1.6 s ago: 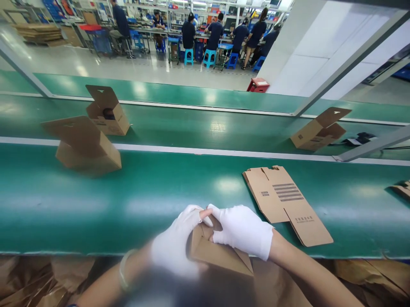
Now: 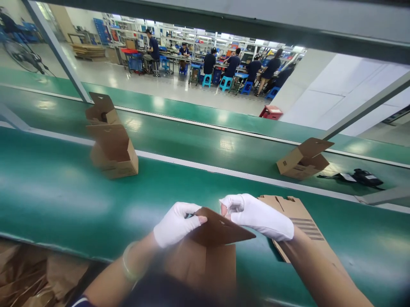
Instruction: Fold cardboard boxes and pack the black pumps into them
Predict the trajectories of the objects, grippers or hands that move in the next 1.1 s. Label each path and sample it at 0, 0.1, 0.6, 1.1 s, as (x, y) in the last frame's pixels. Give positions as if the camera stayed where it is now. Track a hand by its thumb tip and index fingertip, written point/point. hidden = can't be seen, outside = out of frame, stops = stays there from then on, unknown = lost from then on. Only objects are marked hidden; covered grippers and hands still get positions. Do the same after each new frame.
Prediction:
brown cardboard box: (208, 254) (207, 246) (200, 230) (192, 210)
left hand: (208, 217)/(210, 222) (204, 211)/(207, 213) (197, 197)/(201, 201) (186, 184)/(188, 183)
right hand: (225, 220)/(226, 222) (223, 206)/(227, 208) (214, 199)/(212, 202) (234, 160)/(235, 155)

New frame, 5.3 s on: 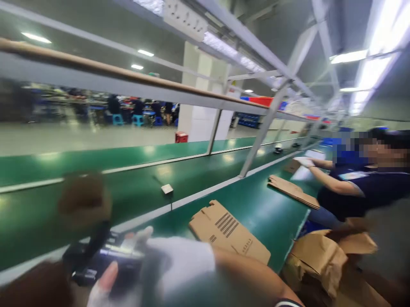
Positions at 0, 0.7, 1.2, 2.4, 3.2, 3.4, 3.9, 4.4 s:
brown cardboard box: (35, 288) (35, 288) (35, 288) outside outside stops
black pump with cable: (106, 263) outside outside outside outside outside outside outside
right hand: (151, 293)/(139, 261) outside outside outside outside outside (67, 288)/(78, 268) (61, 301)/(67, 298)

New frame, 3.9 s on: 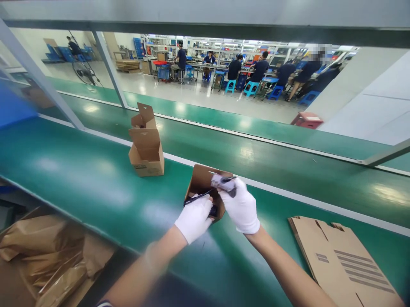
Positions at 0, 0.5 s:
black pump with cable: (210, 205) (200, 196)
left hand: (211, 217)/(213, 205) (198, 220)/(200, 208)
right hand: (222, 187)/(225, 181) (210, 190)/(209, 190)

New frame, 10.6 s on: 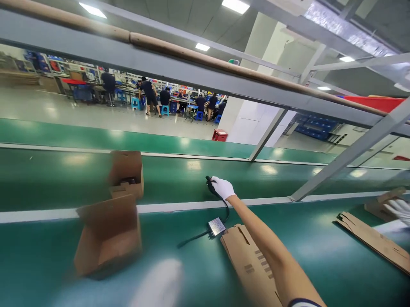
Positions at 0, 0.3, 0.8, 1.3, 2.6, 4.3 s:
brown cardboard box: (109, 239) (109, 239) (109, 239) (109, 239) (123, 227) (129, 229)
black pump with cable: (214, 187) (198, 223) (72, 272) outside (122, 249) (118, 241)
left hand: (179, 288)/(181, 273) (195, 245)/(177, 210) unknown
right hand: (213, 183)/(212, 182) (206, 210)/(204, 206) outside (146, 305)/outside (96, 263)/(103, 256) (120, 243)/(120, 239)

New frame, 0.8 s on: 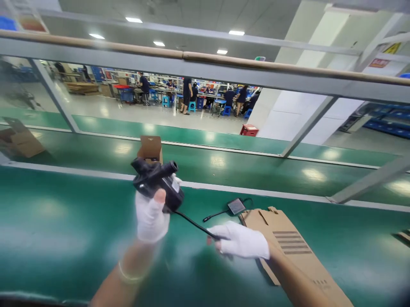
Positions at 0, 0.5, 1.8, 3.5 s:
brown cardboard box: (161, 190) (161, 190) (167, 188) (172, 189)
black pump with cable: (159, 184) (187, 244) (167, 201) (165, 195)
left hand: (164, 188)/(159, 167) (186, 292)/(196, 226) (151, 202)/(149, 187) (172, 215)/(172, 201)
right hand: (218, 246)/(211, 247) (194, 206)/(191, 210) (153, 205)/(156, 203) (166, 197)/(166, 195)

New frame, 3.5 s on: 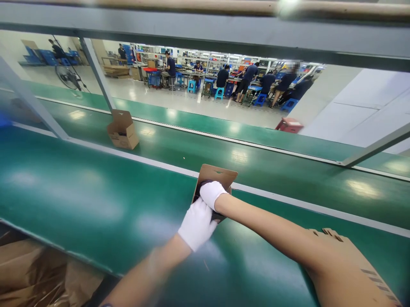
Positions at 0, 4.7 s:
left hand: (215, 220)/(215, 203) outside/(273, 284)
right hand: (206, 196)/(205, 194) outside/(273, 255)

